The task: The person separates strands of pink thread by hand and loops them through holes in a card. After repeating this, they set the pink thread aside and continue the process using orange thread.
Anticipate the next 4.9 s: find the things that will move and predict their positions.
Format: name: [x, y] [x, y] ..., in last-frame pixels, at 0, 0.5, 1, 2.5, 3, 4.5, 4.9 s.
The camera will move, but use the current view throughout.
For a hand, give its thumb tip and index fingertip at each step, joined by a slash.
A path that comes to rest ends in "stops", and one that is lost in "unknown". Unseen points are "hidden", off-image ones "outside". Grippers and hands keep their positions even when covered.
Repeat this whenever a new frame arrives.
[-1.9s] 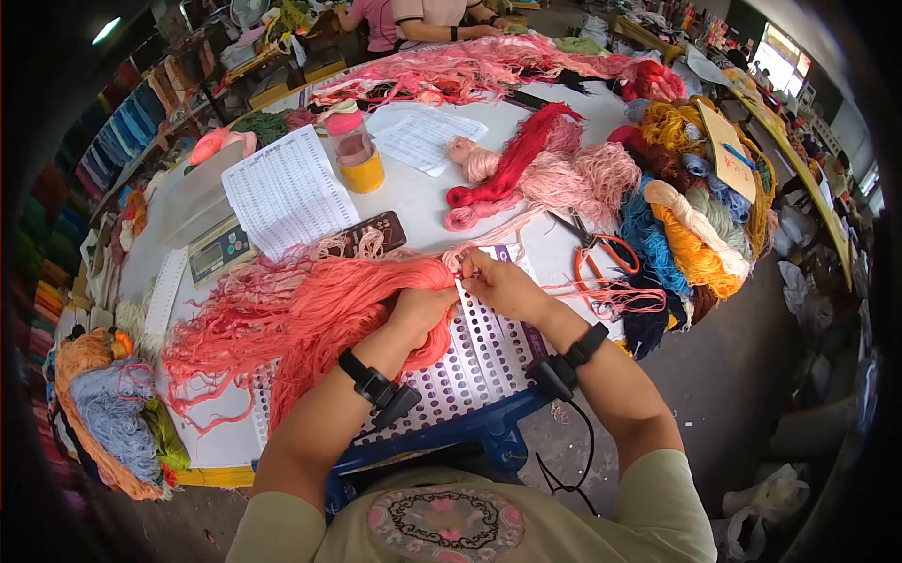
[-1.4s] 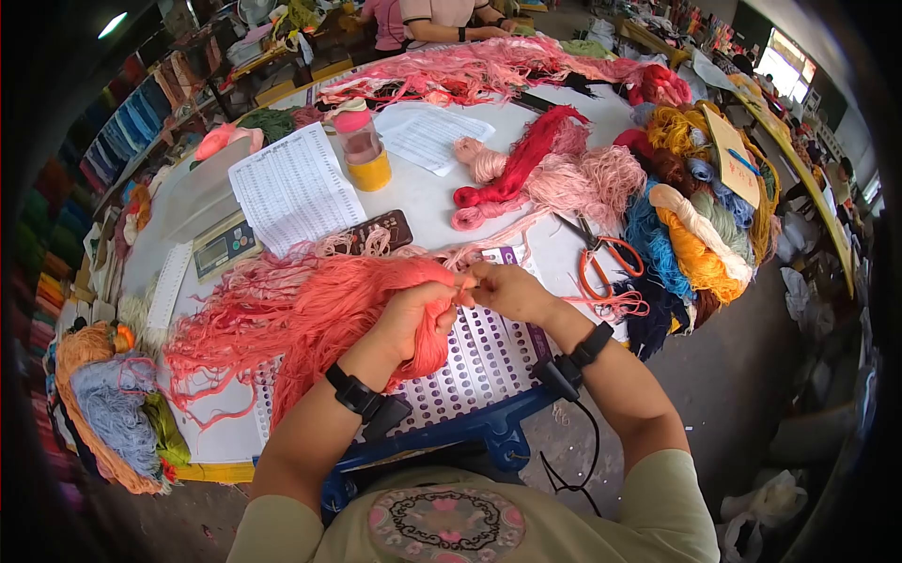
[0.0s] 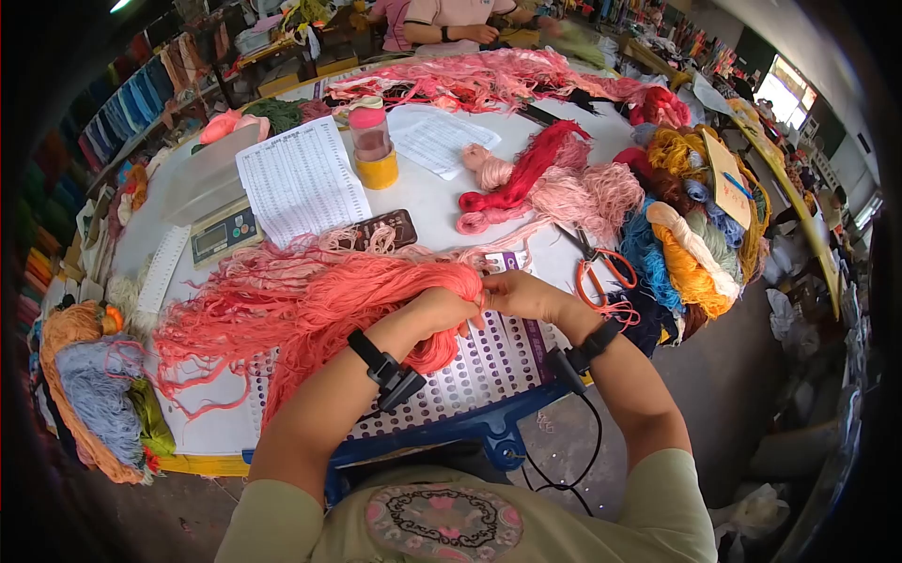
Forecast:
coral pink thread skein: [369, 298] [310, 289] [347, 316] [353, 329] [339, 311] [397, 286] [393, 288]
pink thread strand: [592, 310] [411, 274] hidden hidden hidden hidden hidden
pink thread strand: hidden hidden hidden [514, 317] [619, 307] [632, 301] [631, 303]
left hand: [476, 307]/[482, 310] [259, 240]/[263, 239] [358, 276]/[402, 244] [316, 254]/[331, 255] [343, 240]/[360, 237] [499, 287]/[511, 278] [496, 286]/[497, 268]
right hand: [473, 301]/[472, 300] [481, 305]/[485, 281] [422, 299]/[419, 278] [575, 266]/[570, 267] [613, 258]/[607, 253] [497, 288]/[490, 282] [492, 291]/[490, 283]

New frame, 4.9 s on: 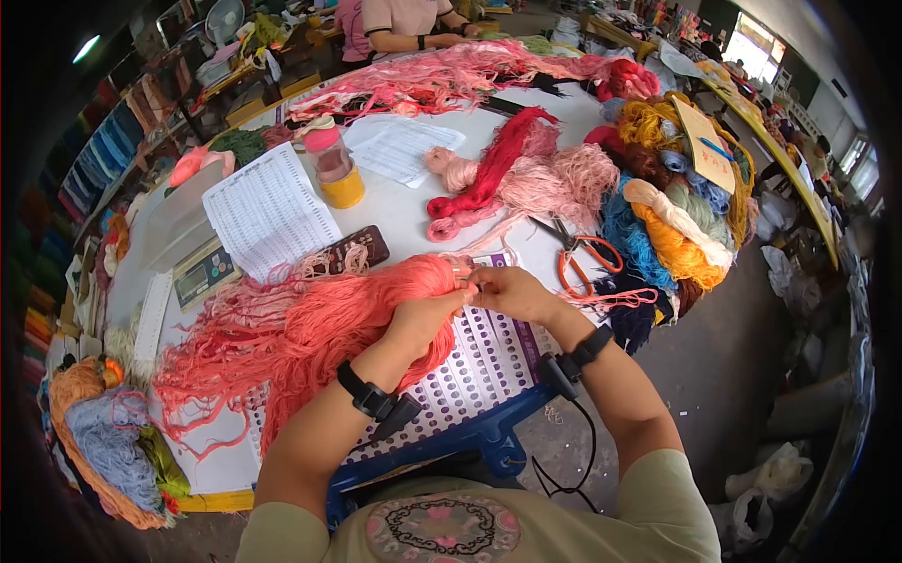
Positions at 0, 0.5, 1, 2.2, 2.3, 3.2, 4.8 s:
coral pink thread skein: [366, 310] [362, 318] [342, 340] [288, 351] [290, 360] [309, 385] [340, 327]
pink thread strand: [609, 298] [609, 302] [397, 300] [388, 300] [379, 313] hidden hidden
left hand: [470, 293]/[470, 274] [484, 305]/[484, 306] [329, 280]/[336, 293] [243, 280]/[253, 282] [263, 291]/[284, 283] [362, 350]/[412, 311] [373, 252]/[388, 247]
right hand: [469, 298]/[468, 289] [473, 283]/[468, 289] [466, 291]/[467, 290] [467, 283]/[466, 278] [463, 285]/[463, 277] [399, 355]/[391, 356] [571, 260]/[564, 257]

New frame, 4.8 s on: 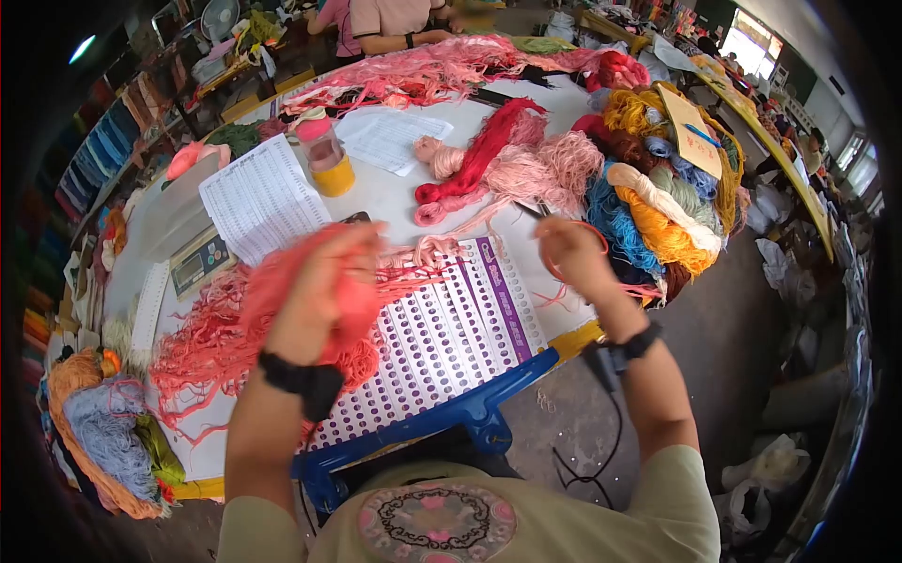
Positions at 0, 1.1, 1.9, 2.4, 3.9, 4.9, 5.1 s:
coral pink thread skein: [327, 303] [362, 282] [365, 285] [373, 289] [195, 459] [225, 465] [220, 469]
pink thread strand: [557, 293] [593, 287] [595, 289] [599, 292] hidden hidden hidden
left hand: [358, 231]/[373, 227] [450, 244]/[456, 245] [460, 249]/[466, 250] [471, 275]/[464, 275] [218, 487]/[264, 449] [248, 520]/[263, 489] [258, 541]/[271, 526]
right hand: [553, 240]/[546, 236] [482, 263]/[482, 260] [483, 265]/[482, 262] [484, 268]/[477, 261] [160, 384]/[125, 366] [220, 383]/[198, 371] [224, 379]/[201, 368]

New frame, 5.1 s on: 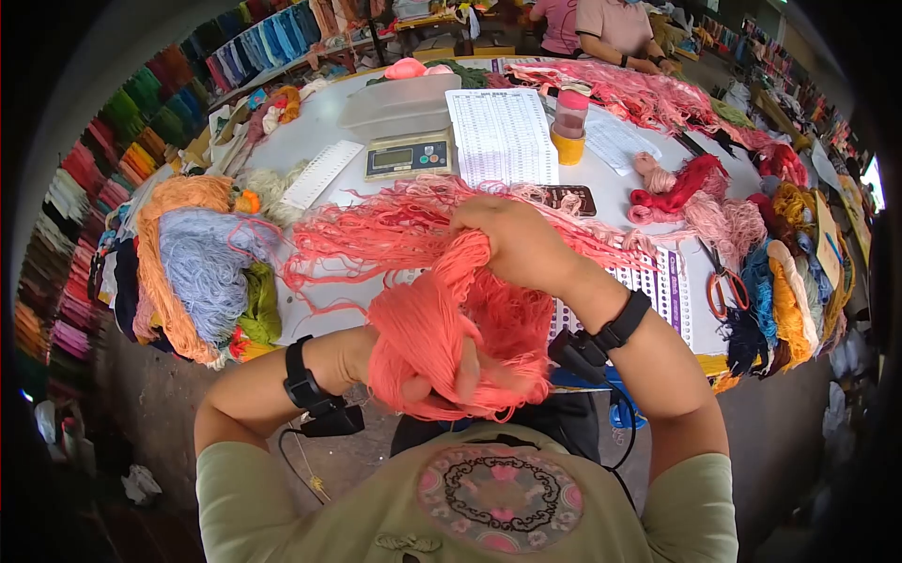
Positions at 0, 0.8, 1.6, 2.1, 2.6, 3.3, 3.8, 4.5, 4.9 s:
coral pink thread skein: [444, 327] [506, 285] [777, 179] [686, 182] [688, 196] stops
left hand: [452, 419]/[494, 402] [476, 335]/[487, 332] [461, 298]/[467, 270] [461, 310]/[470, 279] [462, 311]/[469, 282] [459, 315]/[465, 287] [471, 325]/[476, 294] [390, 282]/[391, 261] [144, 231]/[132, 232]
right hand: [473, 250]/[459, 228] [572, 262]/[562, 240] [809, 141]/[799, 123] [674, 207]/[678, 176] [687, 224]/[687, 222] [556, 208]/[561, 201] [593, 254]/[593, 248] [494, 256]/[493, 242] [514, 268]/[508, 257]

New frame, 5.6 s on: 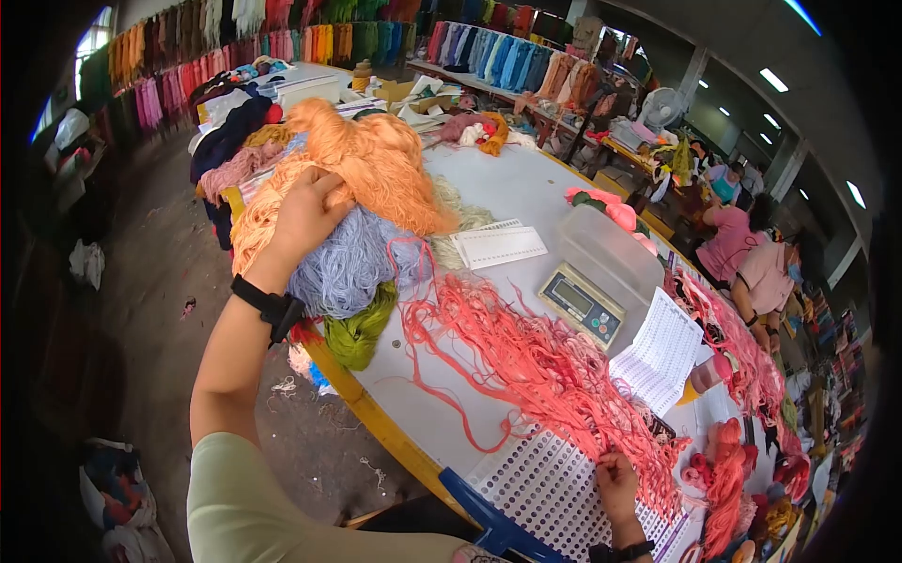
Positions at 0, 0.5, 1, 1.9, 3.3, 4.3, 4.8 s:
orange thread skein: [374, 166] [384, 168] [197, 274] [500, 474] [532, 427] [435, 408] [475, 431]
left hand: [345, 205]/[340, 181] [362, 123]/[353, 94] [310, 261]/[327, 238] [557, 511]/[576, 471] outside [543, 425]/[557, 408] [604, 467]/[607, 468]
right hand: [602, 468]/[602, 461] [597, 477]/[603, 465] [601, 498]/[612, 480] [582, 520]/[602, 497] [732, 441]/[731, 417] [545, 451]/[540, 442] [617, 488]/[612, 484]

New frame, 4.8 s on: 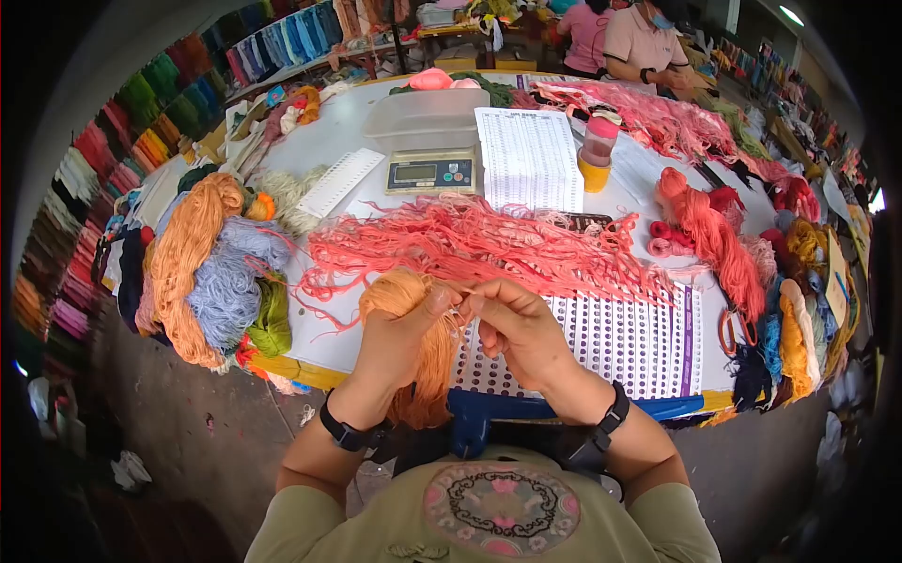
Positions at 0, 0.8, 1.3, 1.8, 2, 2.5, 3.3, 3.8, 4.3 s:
orange thread skein: [413, 335] [414, 345] [386, 348] [307, 378] [297, 329] [355, 311] [375, 309] [331, 326] [296, 304]
orange thread strand: [458, 291] [452, 310] [463, 342] [559, 336] [611, 307] [573, 297] [560, 300] [391, 286] [372, 284]
left hand: [435, 289]/[454, 289] [408, 282]/[456, 281] [387, 295]/[405, 290] [180, 299]/[188, 287] [305, 267]/[323, 258] [420, 289]/[419, 296] [399, 277]/[405, 277] [330, 272]/[334, 275] [306, 260]/[323, 268]
right hand: [477, 302]/[470, 302] [451, 315]/[448, 314] [488, 293]/[479, 302] [764, 259]/[761, 257] [598, 246]/[594, 232] [435, 285]/[436, 284] [438, 291]/[440, 286] [432, 306]/[442, 291] [415, 294]/[420, 284]

